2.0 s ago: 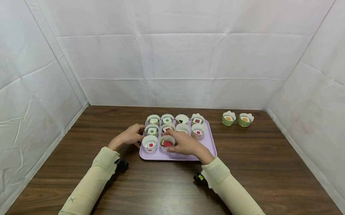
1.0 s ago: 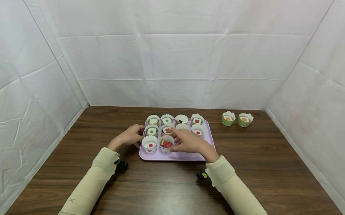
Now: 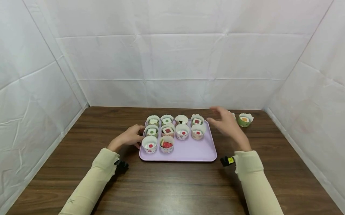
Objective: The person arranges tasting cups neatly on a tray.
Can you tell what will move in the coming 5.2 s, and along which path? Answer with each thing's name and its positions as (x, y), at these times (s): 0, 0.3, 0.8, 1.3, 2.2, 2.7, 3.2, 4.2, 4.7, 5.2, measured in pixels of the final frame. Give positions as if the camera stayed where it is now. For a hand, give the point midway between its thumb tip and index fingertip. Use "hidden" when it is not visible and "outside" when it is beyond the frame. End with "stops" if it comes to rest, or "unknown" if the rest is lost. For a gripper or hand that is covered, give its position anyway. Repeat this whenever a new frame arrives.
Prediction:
green paper cup with orange-centered sushi: hidden (228, 119) (229, 119) (228, 122) (230, 125) (227, 123) (221, 121) (194, 132) (187, 139) (184, 143)
right hand: (209, 113) (225, 112) (227, 119) (227, 125) (229, 120) (225, 118) (218, 118) (191, 131) (186, 139) (184, 142)

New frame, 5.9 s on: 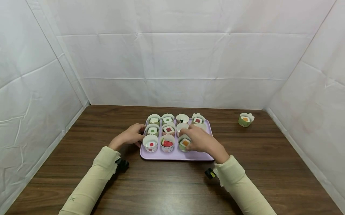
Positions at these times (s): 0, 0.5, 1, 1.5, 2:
right hand: (184, 142) (183, 143) (182, 143) (181, 139) (188, 128)

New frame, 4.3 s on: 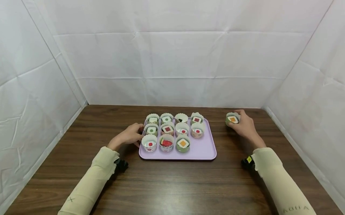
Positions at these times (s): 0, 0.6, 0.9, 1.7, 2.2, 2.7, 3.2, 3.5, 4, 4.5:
green paper cup with orange-centered sushi: (233, 119) (214, 128) (210, 132) (202, 141) (201, 144) stops
right hand: (231, 116) (212, 125) (208, 130) (200, 140) (198, 141) (197, 142) (198, 139) (199, 137) (200, 134) (200, 134)

